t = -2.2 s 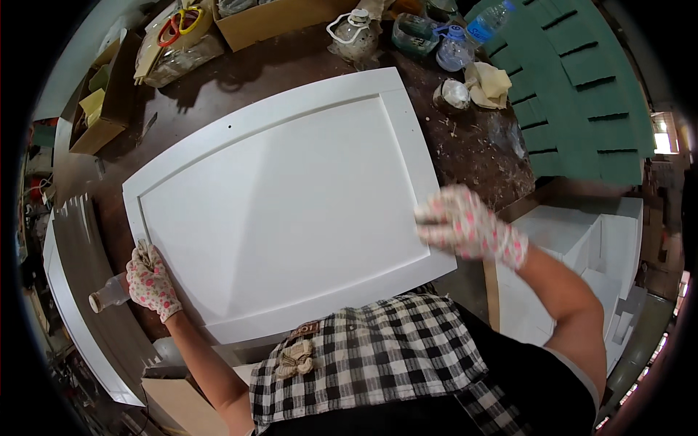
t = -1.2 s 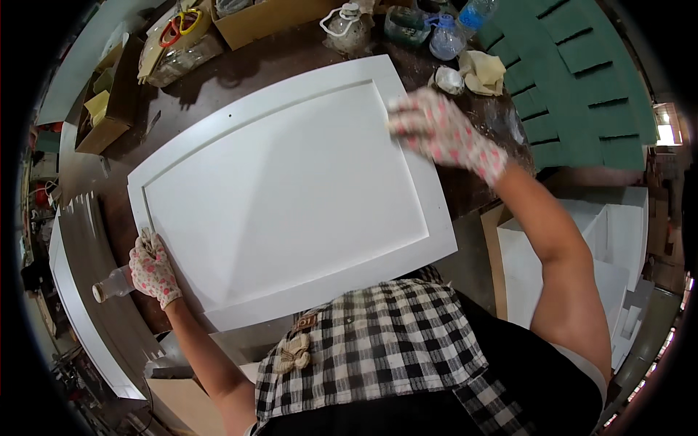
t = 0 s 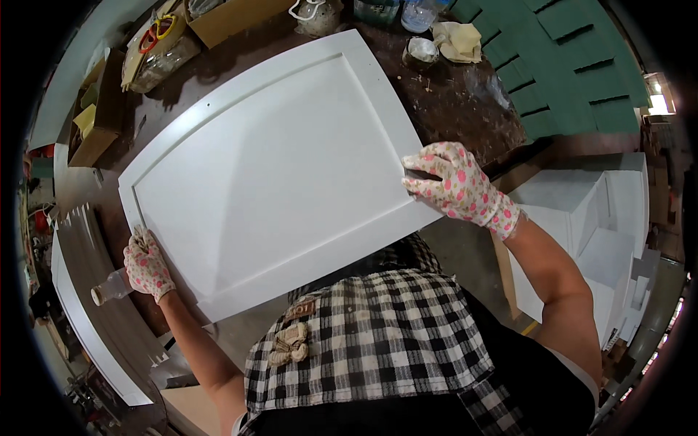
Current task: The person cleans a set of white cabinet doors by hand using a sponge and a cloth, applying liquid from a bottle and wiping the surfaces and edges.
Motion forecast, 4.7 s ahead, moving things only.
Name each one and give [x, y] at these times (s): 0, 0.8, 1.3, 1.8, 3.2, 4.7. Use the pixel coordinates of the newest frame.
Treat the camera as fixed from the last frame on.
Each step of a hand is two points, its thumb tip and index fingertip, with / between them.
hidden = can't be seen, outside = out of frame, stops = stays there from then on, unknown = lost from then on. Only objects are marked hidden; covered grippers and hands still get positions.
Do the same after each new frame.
white cabinet door: [273, 174] [269, 175] [273, 164] [272, 157] [284, 149] [293, 169]
gray sanding sponge: [420, 174] [416, 201] [287, 253] [256, 269] [216, 288] [336, 287]
beige cloth rag: [141, 235] [140, 234] [143, 228] [145, 220] [155, 209] [151, 173]
left hand: [145, 232]/[136, 237] [145, 229]/[137, 235] [150, 222]/[142, 231] [151, 218]/[143, 226] [163, 210]/[146, 201] [157, 178]/[146, 171]
right hand: [422, 191]/[409, 186] [429, 211]/[407, 196] [301, 274]/[284, 261] [266, 281]/[254, 273] [225, 300]/[209, 287] [338, 271]/[330, 263]

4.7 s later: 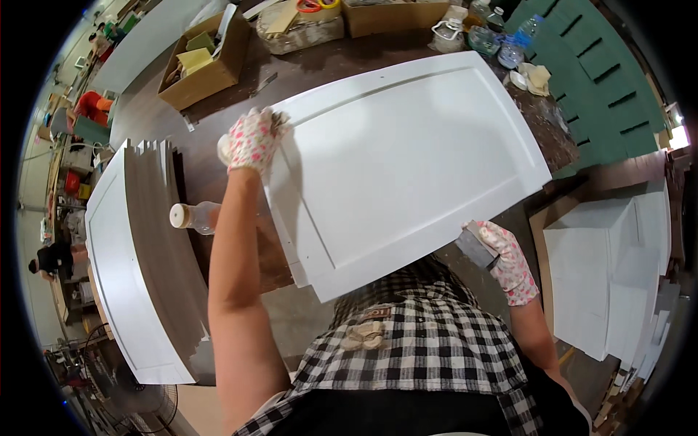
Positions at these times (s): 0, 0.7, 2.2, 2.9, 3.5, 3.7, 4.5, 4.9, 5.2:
white cabinet door: [398, 163] [372, 143] [415, 141] [411, 143] [388, 146] [376, 146] [350, 184] [353, 179] [361, 146]
gray sanding sponge: [476, 247] [485, 227] [453, 245] [469, 237] [548, 155] [541, 130] stops
beige cloth rag: [277, 122] [313, 253] [383, 295] [388, 295] [338, 299] [368, 314] [325, 346] [315, 339] [297, 380]
left hand: [285, 128]/[269, 119] [321, 249]/[287, 233] [386, 264]/[388, 270] [391, 265]/[392, 270] [303, 267]/[317, 261] [333, 293]/[343, 287] [285, 316]/[288, 313] [282, 314]/[286, 315] [265, 359]/[262, 357]
right hand: [483, 230]/[470, 227] [475, 222]/[478, 199] [449, 243]/[457, 225] [463, 237]/[466, 219] [541, 151]/[547, 139] [530, 127]/[538, 119] [431, 68]/[426, 55] [416, 71]/[412, 74] [500, 57]/[485, 48]

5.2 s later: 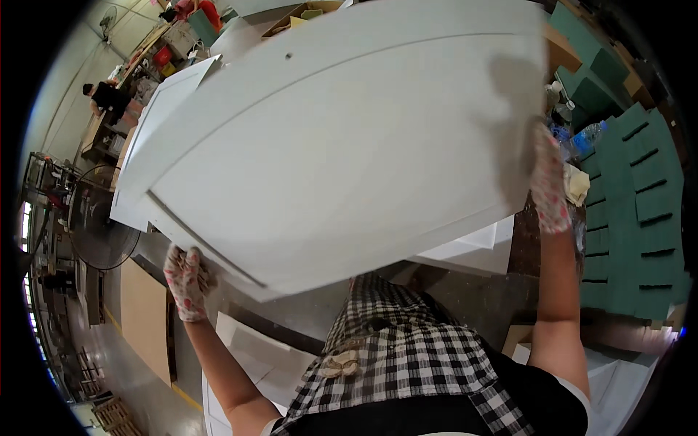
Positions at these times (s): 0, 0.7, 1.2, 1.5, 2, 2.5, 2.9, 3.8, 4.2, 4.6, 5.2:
white cabinet door: [349, 153] [375, 283] [384, 134] [395, 167] [398, 187] [413, 185] [415, 179] [408, 176] stops
beige cloth rag: [203, 277] [197, 241] [201, 216] [247, 155] [295, 137] [334, 105] [344, 72] [363, 124] [349, 136] [358, 150] [381, 127]
clear bottle of orange liquid: [238, 145] [238, 145] [238, 145] [238, 145] [238, 145] [238, 145] [238, 145] [245, 121] [282, 126] [318, 139] [299, 155]
left hand: [195, 249]/[195, 247] [209, 253]/[214, 243] [194, 190]/[191, 175] [258, 131]/[256, 126] [283, 96]/[292, 93] [309, 182]/[281, 150] [306, 176]/[286, 150] [257, 138]/[255, 113] [289, 146]/[294, 121] [322, 163]/[329, 135] [310, 184]/[308, 155]
right hand: [533, 133]/[529, 121] [548, 295]/[548, 282] [587, 235]/[590, 228] [536, 176]/[537, 166] [491, 160]/[493, 133] [336, 112]/[336, 98] [345, 70]/[345, 65] [354, 104]/[348, 109] [364, 127]/[360, 116] [359, 146]/[367, 104] [387, 126]/[375, 110]

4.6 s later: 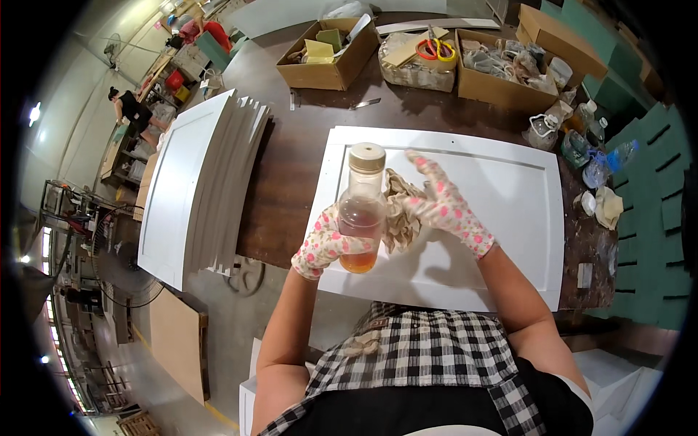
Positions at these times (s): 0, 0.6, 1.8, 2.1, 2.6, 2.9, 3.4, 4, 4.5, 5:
beige cloth rag: [400, 213] [423, 187] [379, 147] [362, 150] [348, 174] [346, 171] [349, 153] [345, 146] [384, 150] [345, 170]
clear bottle of orange liquid: [361, 213] [343, 231] [283, 167] stops
left hand: [369, 242]/[370, 202] [357, 262]/[349, 224] [308, 184]/[281, 162] [303, 183]/[274, 173] [342, 229]/[315, 201] stops
right hand: [401, 209]/[406, 160] [430, 187]/[415, 167] [381, 138]/[378, 119] [364, 148]/[357, 131] [343, 163]/[346, 156] [348, 177]/[351, 168] [354, 164]/[356, 152] [347, 152]/[345, 147] [382, 147]/[379, 141] [347, 171]/[343, 161]

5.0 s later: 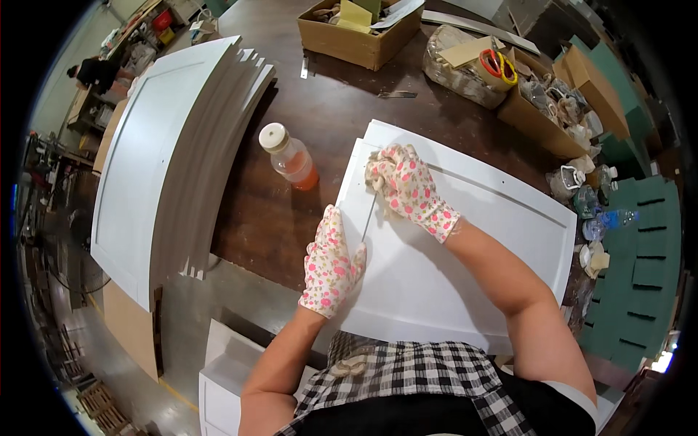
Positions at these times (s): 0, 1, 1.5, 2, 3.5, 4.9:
white cabinet door: [456, 245] [453, 246] [455, 252] [457, 252] [447, 259] [449, 250]
beige cloth rag: [378, 178] [502, 189] [382, 146] [371, 134] [490, 189] [551, 243]
left hand: [358, 248]/[331, 212] [356, 245]/[328, 209] [358, 245]/[334, 206] [359, 244]/[334, 207] [365, 172]/[334, 161] [304, 181]/[271, 160]
right hand: [380, 180]/[379, 167] [508, 177]/[508, 174] [385, 153]/[389, 149] [374, 151]/[371, 138] [492, 195]/[492, 191] [563, 234]/[568, 222]

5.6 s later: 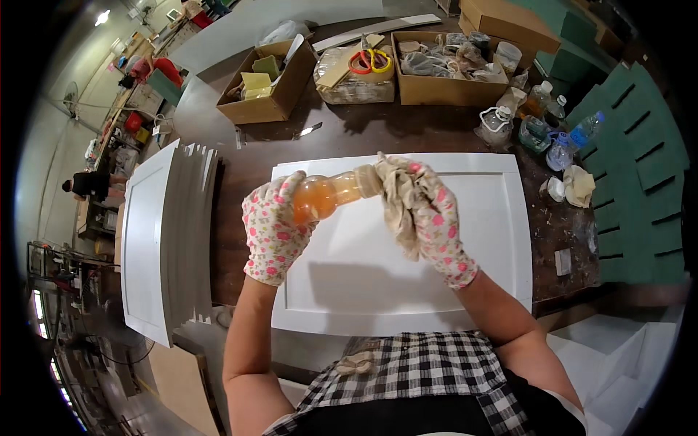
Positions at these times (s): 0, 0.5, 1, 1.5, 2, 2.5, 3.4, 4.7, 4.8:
beige cloth rag: [401, 202] [404, 168] [381, 172] [311, 177] [314, 175] [302, 178] [500, 174] [505, 218] [502, 190]
clear bottle of orange liquid: [330, 192] [328, 176] [260, 194] [258, 194] [264, 189] [258, 185] [346, 129] [395, 115] [398, 114]
left hand: [313, 213]/[301, 174] [339, 205]/[312, 170] [293, 205]/[263, 196] [294, 205]/[263, 200] [296, 201]/[269, 199] [296, 196]/[273, 193] [387, 153]/[354, 131] [421, 140]/[399, 114] [425, 140]/[399, 113]
right hand: [408, 185]/[397, 163] [403, 157]/[394, 143] [380, 166]/[376, 163] [312, 173]/[308, 171] [317, 180]/[312, 175] [301, 179]/[293, 170] [501, 163]/[503, 148] [508, 211]/[511, 188] [506, 189]/[509, 165]

